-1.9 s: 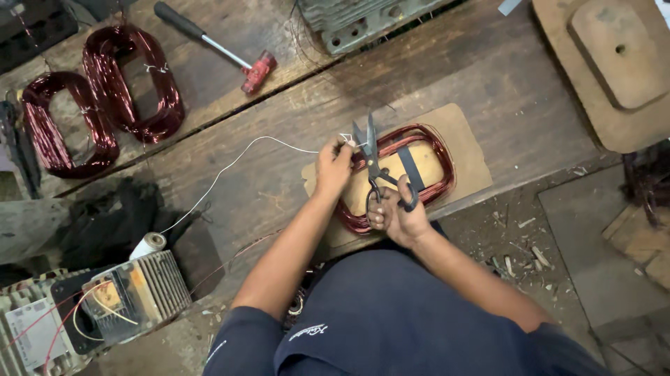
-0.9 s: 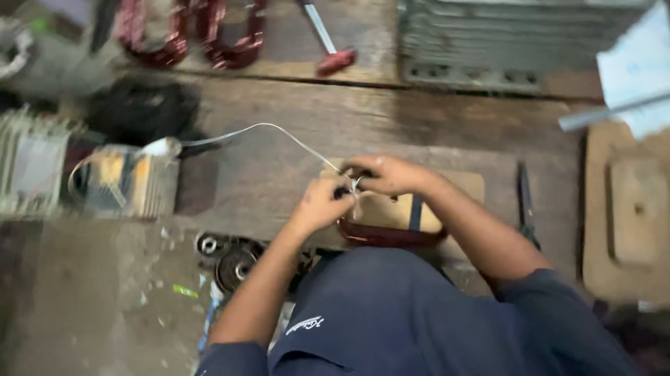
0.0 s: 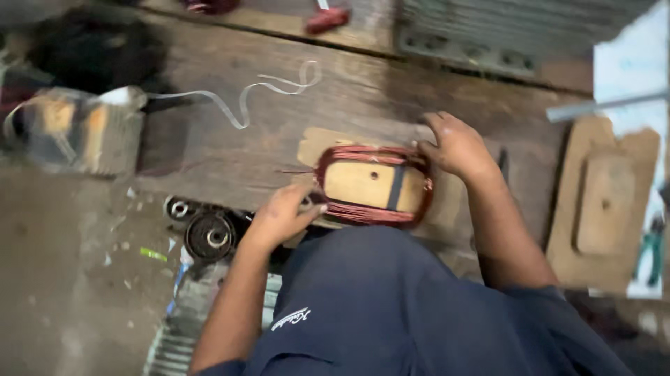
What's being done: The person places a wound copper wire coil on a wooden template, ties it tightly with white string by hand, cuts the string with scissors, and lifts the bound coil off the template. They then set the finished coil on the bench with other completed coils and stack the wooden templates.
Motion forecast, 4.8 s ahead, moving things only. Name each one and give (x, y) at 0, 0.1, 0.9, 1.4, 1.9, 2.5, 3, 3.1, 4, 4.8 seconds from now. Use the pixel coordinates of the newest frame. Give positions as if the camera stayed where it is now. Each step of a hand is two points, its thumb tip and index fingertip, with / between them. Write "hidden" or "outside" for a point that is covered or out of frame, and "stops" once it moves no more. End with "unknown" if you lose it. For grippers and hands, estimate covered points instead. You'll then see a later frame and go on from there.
copper wire coil: (374, 186) (375, 185) (368, 194) (375, 187) (372, 187) (372, 194) (348, 190) (331, 190) (252, 107) (328, 54)
left hand: (322, 209)/(317, 194) (335, 188)/(331, 169) (409, 161)/(423, 153) (365, 170)/(366, 141) (336, 165)/(336, 147) (330, 176)/(337, 171) (300, 170)/(312, 154) (289, 165)/(301, 143) (91, 84)/(71, 55) outside
right hand: (418, 146)/(422, 119) (434, 165)/(444, 144) (430, 172)/(431, 164) (410, 178)/(422, 153) (418, 173)/(422, 160) (416, 181)/(413, 164) (405, 181)/(395, 153) (391, 188)/(376, 158) (300, 151)/(298, 129) (337, 117)/(342, 99)

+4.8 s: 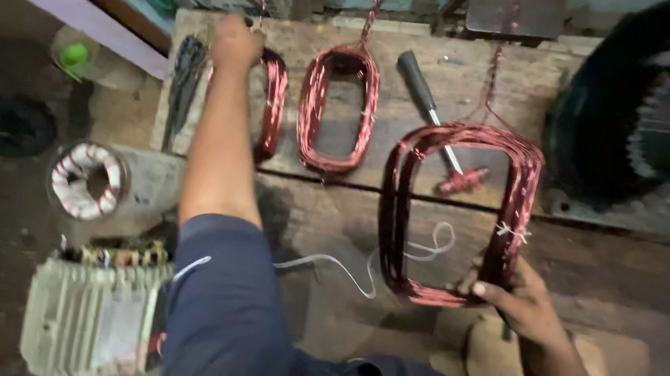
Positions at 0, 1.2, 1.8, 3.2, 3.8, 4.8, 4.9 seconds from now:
copper wire coil: (461, 214) (397, 148) (286, 100) (256, 95) (240, 91) stops
wooden template with black tape: (513, 350) (513, 350) (513, 350) (513, 350) (513, 350) (511, 338) (507, 334)
left hand: (262, 34)/(250, 22) (262, 1)/outside (231, 65)/(243, 89) (233, 83)/(208, 69) (314, 116)/(309, 110) outside/(444, 321) outside/(448, 320)
right hand: (478, 288)/(479, 262) (416, 217)/(420, 196) (310, 159)/(313, 136) (247, 150)/(274, 119) (489, 199)/(529, 164) outside/(566, 359) outside/(559, 355)

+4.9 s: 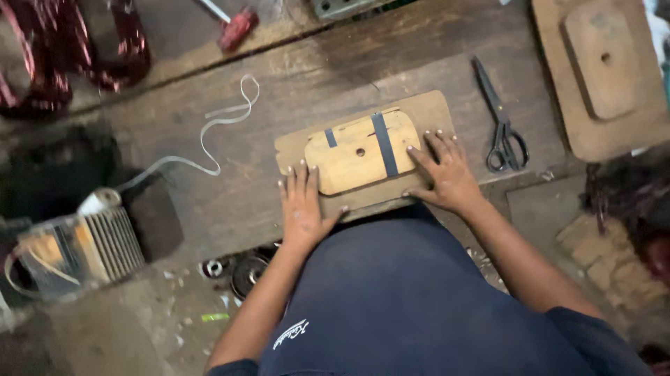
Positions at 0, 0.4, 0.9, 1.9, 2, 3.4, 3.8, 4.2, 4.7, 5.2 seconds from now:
wooden template with black tape: (361, 153) (366, 160) (367, 162) (352, 119) stops
wooden template with green writing: (605, 59) (605, 59) (605, 59) (590, 61) (584, 64) (377, 181) (367, 169) stops
left hand: (344, 210)/(311, 167) (341, 204)/(319, 180) (344, 210)/(323, 188) (529, 20)/outside (535, 10)/outside (342, 224)/(300, 237) (328, 211)/(286, 225) (311, 217)/(286, 223) (316, 217)/(291, 222) (313, 214)/(289, 217)
right hand: (408, 194)/(410, 148) (411, 194)/(417, 165) (419, 190)/(425, 168) (605, 147)/(648, 133) (601, 148)/(639, 134) (430, 136)/(443, 81) (427, 130)/(447, 79) (431, 133)/(443, 94) (441, 127)/(450, 96) (438, 130)/(451, 99)

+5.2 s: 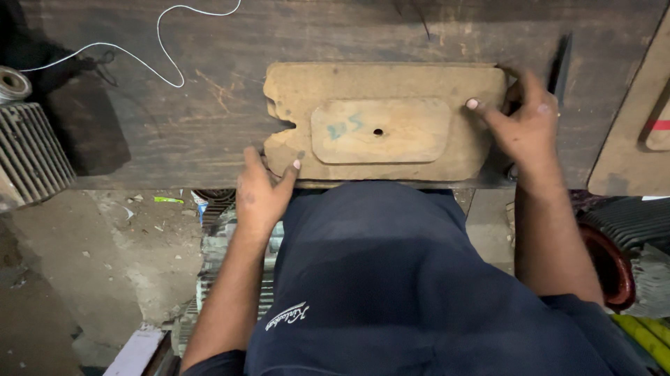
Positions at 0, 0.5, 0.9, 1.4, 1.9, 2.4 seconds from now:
left hand: (297, 163)/(266, 158) (297, 164)/(266, 151) (298, 163)/(268, 155) (298, 164)/(268, 159) (294, 163)/(265, 155) (406, 82)/(382, 39)
right hand: (472, 106)/(503, 70) (472, 107)/(511, 69) (474, 106)/(509, 69) (474, 106)/(511, 70) (475, 104)/(514, 69) (621, 183)/(624, 195)

